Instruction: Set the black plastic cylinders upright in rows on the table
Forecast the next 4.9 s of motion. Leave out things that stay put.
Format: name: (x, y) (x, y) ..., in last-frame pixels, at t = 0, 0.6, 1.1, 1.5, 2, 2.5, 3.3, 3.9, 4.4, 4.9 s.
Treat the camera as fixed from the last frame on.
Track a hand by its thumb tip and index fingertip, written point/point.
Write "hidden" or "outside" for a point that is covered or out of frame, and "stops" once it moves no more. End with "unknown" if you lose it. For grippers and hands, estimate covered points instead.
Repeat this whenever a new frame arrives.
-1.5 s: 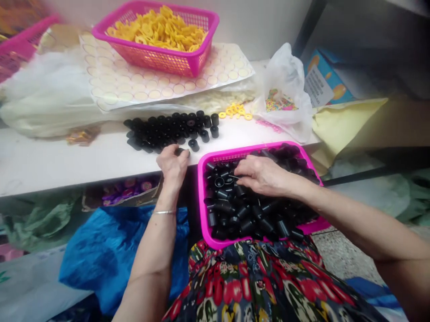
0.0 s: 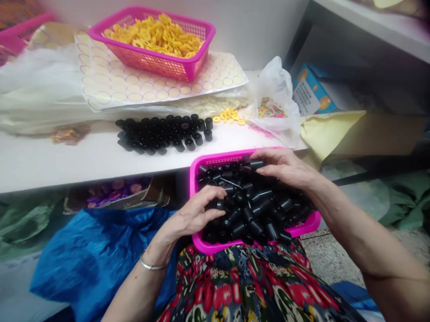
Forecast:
black plastic cylinder: (256, 165) (273, 150) (275, 155) (252, 153) (228, 164) (171, 150) (159, 148) stops
black plastic cylinder: hidden hidden hidden hidden hidden (259, 159) (247, 168) (236, 168) (235, 166) (234, 170)
left hand: (223, 213)/(225, 201) (226, 169)/(228, 165) (235, 169)/(241, 164) (241, 174)/(242, 158) (240, 179)/(238, 153) (180, 152)/(173, 148) (211, 157)/(214, 155) (221, 157)/(222, 161) (223, 175)/(226, 171) (220, 177)/(224, 177)
right hand: (259, 173)/(249, 161) (272, 155)/(271, 144) (272, 158)/(273, 151) (250, 162)/(250, 146) (236, 181)/(224, 161) (261, 153)/(260, 154) (250, 175)/(242, 163) (240, 177)/(234, 164) (241, 173)/(231, 162) (242, 174)/(228, 165)

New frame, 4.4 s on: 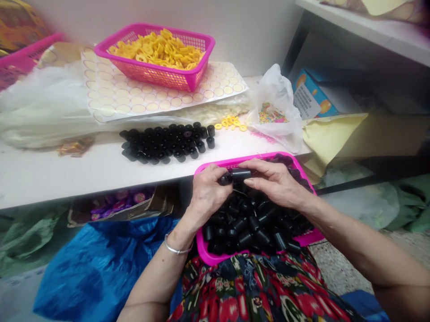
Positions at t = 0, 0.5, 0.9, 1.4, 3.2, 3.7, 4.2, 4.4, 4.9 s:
black plastic cylinder: (241, 174) (240, 177) (236, 176) (202, 164) hidden hidden hidden hidden hidden
left hand: (228, 183)/(231, 179) (226, 185)/(229, 184) (234, 187)/(236, 175) (207, 165)/(199, 155) unknown
right hand: (248, 182)/(237, 170) (248, 182)/(234, 173) (244, 181)/(232, 173) (219, 172)/(217, 162) unknown

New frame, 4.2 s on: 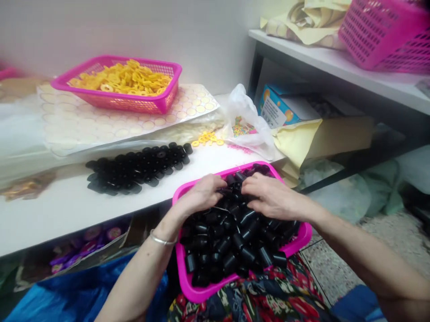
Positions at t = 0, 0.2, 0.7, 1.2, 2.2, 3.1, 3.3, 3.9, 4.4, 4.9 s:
black plastic cylinder: hidden hidden (230, 181) (218, 192) (164, 176) (159, 175) stops
black plastic cylinder: hidden hidden hidden hidden hidden (260, 180) (260, 183) (247, 182) (232, 184) (166, 180)
left hand: (220, 191)/(224, 187) (222, 199)/(234, 195) (229, 203)/(229, 187) (235, 206)/(236, 189) (177, 179)/(171, 175) (231, 193)/(241, 187) (237, 193)/(241, 185) (240, 193)/(241, 183) (242, 196)/(247, 181) (176, 181)/(168, 177)
right hand: (252, 203)/(243, 201) (248, 209)/(240, 205) (244, 190)/(243, 176) (238, 196)/(232, 183) (250, 196)/(242, 195) (263, 186)/(255, 180) (262, 190)/(255, 184) (252, 188)/(243, 185) (238, 192)/(233, 176) (238, 177)/(241, 174)

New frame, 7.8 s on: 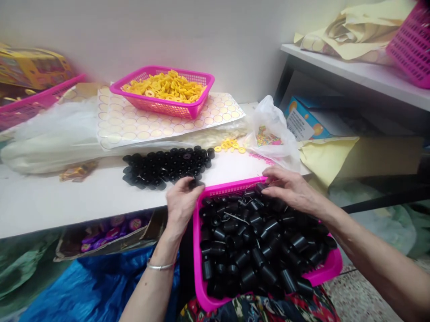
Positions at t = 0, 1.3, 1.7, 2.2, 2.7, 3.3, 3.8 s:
black plastic cylinder: hidden hidden (259, 192) (249, 193) (251, 190) (254, 200) (254, 194)
left hand: (204, 186)/(197, 178) (173, 174)/(166, 169) (261, 193)/(261, 193) (244, 188)/(249, 189) (258, 198)/(254, 186) (263, 210)/(266, 192) (261, 197)/(264, 187)
right hand: (264, 193)/(262, 181) (263, 194)/(262, 192) (260, 204)/(258, 195) (264, 209)/(263, 200) (267, 206)/(265, 189) (269, 205)/(259, 189) (261, 202)/(251, 184)

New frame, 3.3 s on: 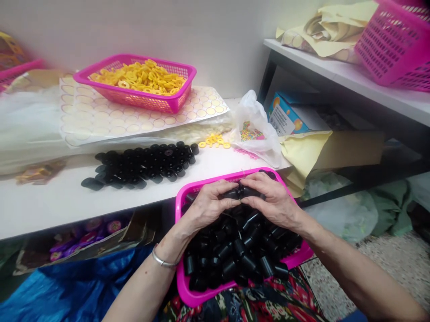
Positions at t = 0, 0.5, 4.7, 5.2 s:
left hand: (241, 203)/(244, 186) (238, 190)/(242, 181) (244, 180)/(247, 177) (256, 179)/(263, 176)

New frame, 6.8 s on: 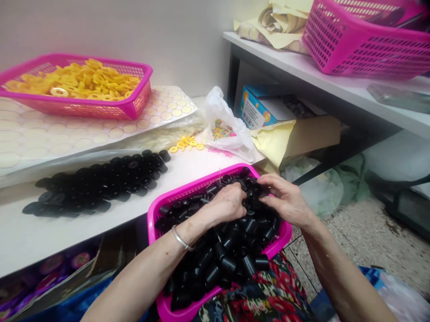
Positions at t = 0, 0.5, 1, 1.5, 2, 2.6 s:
black plastic cylinder: (263, 191) (240, 197) (237, 199) (227, 199) (223, 199) (223, 198)
black plastic cylinder: hidden (226, 195) (206, 209) (204, 210) (204, 212) hidden
left hand: (247, 210)/(246, 207) (233, 206)/(231, 191) (215, 182)/(215, 187) (209, 183)/(212, 185) (207, 183)/(205, 181) (220, 204)/(217, 188)
right hand: (263, 198)/(258, 186) (249, 208)/(243, 194) (237, 208)/(232, 192) (229, 209)/(222, 194) (227, 206)/(219, 195) (224, 206)/(216, 196)

